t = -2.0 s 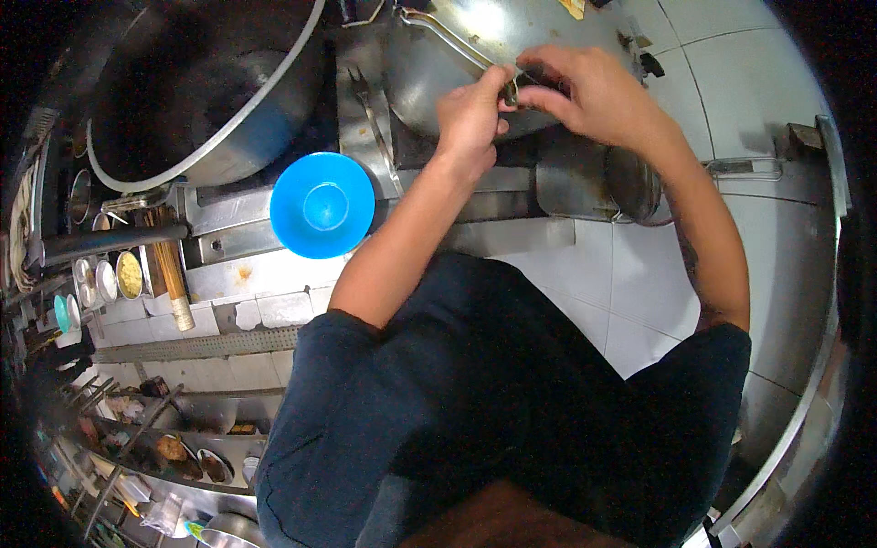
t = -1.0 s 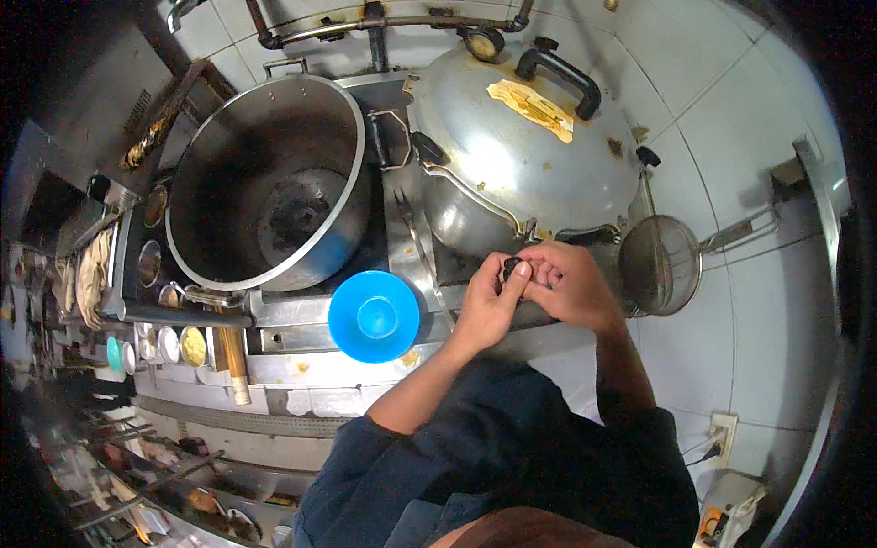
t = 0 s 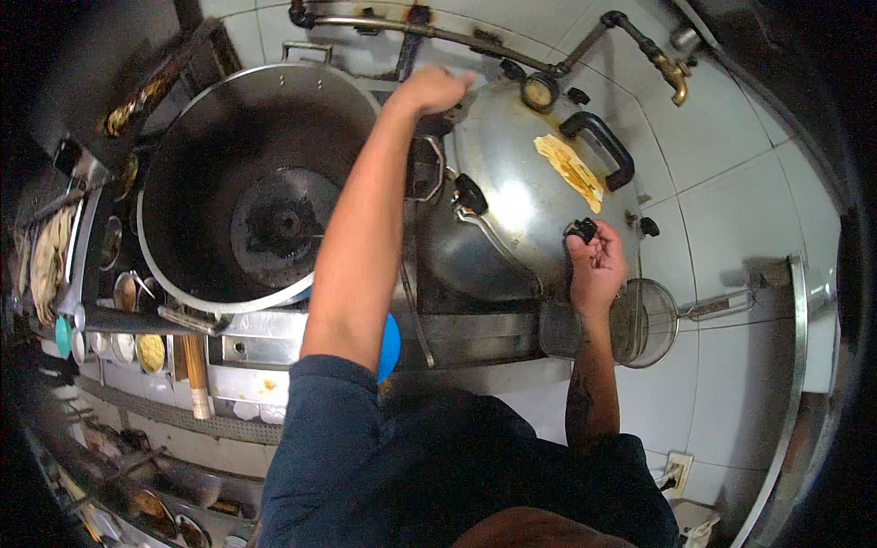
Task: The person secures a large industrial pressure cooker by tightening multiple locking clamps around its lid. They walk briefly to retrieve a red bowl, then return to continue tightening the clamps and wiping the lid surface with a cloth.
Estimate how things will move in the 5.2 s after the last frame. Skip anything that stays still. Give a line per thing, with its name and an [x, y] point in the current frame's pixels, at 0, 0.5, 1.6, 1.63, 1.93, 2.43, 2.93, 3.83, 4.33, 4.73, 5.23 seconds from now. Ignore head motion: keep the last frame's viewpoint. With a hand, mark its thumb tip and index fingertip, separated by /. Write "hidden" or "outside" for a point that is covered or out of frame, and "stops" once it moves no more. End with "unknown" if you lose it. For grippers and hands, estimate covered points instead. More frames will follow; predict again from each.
black clamp knob: [581, 230] [567, 237] [465, 103] [463, 103] [455, 102] [465, 102] [458, 99] [462, 97] [457, 101] [456, 104] [455, 93]
left hand: [468, 84]/[447, 88] [446, 102]/[436, 109] [443, 99]/[443, 108] [440, 99]/[441, 109] [437, 95]/[438, 103] [458, 112]/[452, 112] [459, 114]/[452, 113] [452, 108]/[450, 111] [451, 112]/[447, 109] [451, 114]/[450, 113] [434, 105]/[401, 100]
right hand: [569, 239]/[586, 222] [557, 245]/[573, 232] [476, 103]/[461, 94] [474, 105]/[458, 97] [466, 103]/[454, 92] [469, 107]/[465, 95] [468, 106]/[472, 97] [454, 81]/[464, 94] [455, 104]/[465, 99] [452, 104]/[470, 103] [448, 120]/[469, 129]

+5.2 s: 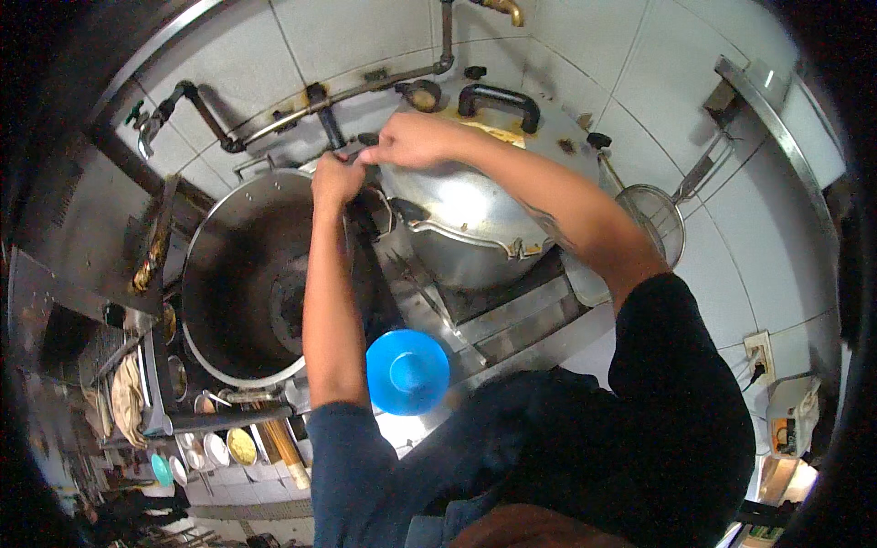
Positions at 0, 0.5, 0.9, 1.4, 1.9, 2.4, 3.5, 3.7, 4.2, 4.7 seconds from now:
left hand: [365, 154]/[342, 163] [419, 202]/[400, 221] [409, 209]/[395, 227] [419, 204]/[400, 223] [396, 196]/[377, 200] [392, 184]/[362, 189] [411, 190]/[395, 202] [413, 210]/[405, 214] [443, 413]/[423, 407] outside
right hand: [370, 163]/[396, 157] [590, 139]/[602, 139] [588, 146]/[609, 149] [588, 137]/[607, 146] [583, 143]/[606, 143] [588, 136]/[603, 138] [589, 135]/[609, 139] [583, 133]/[601, 134] [450, 297]/[437, 290] outside

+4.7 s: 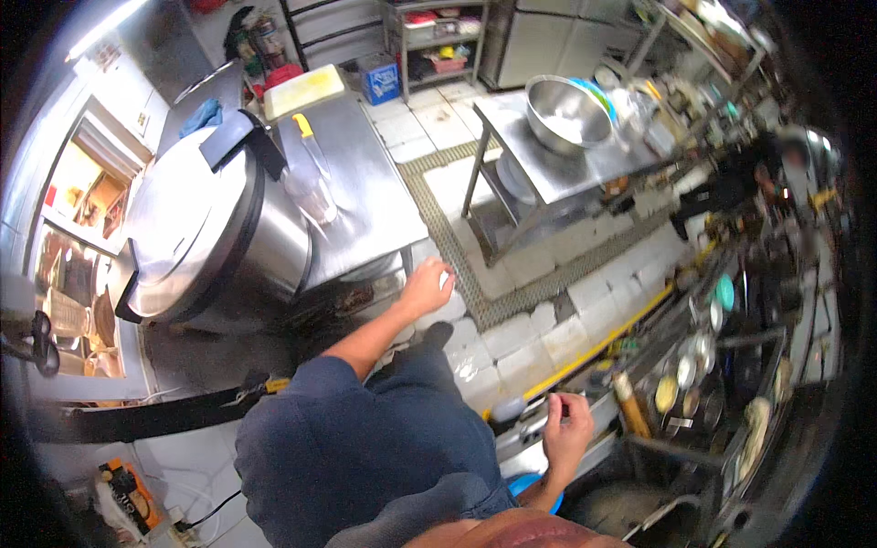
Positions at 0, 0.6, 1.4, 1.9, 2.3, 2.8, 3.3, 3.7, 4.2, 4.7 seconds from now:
blue cloth: [203, 116] [203, 116] [212, 99] [368, 435] outside outside outside outside outside outside
left hand: [452, 278]/[448, 272] [406, 250]/[404, 245] [514, 379]/[513, 385] [472, 469]/[462, 495] [441, 541]/outside outside outside outside outside outside
right hand: [556, 399]/[559, 400] [373, 146]/[378, 150] [215, 108]/[211, 103] [327, 435]/[329, 435] outside outside outside outside outside unknown

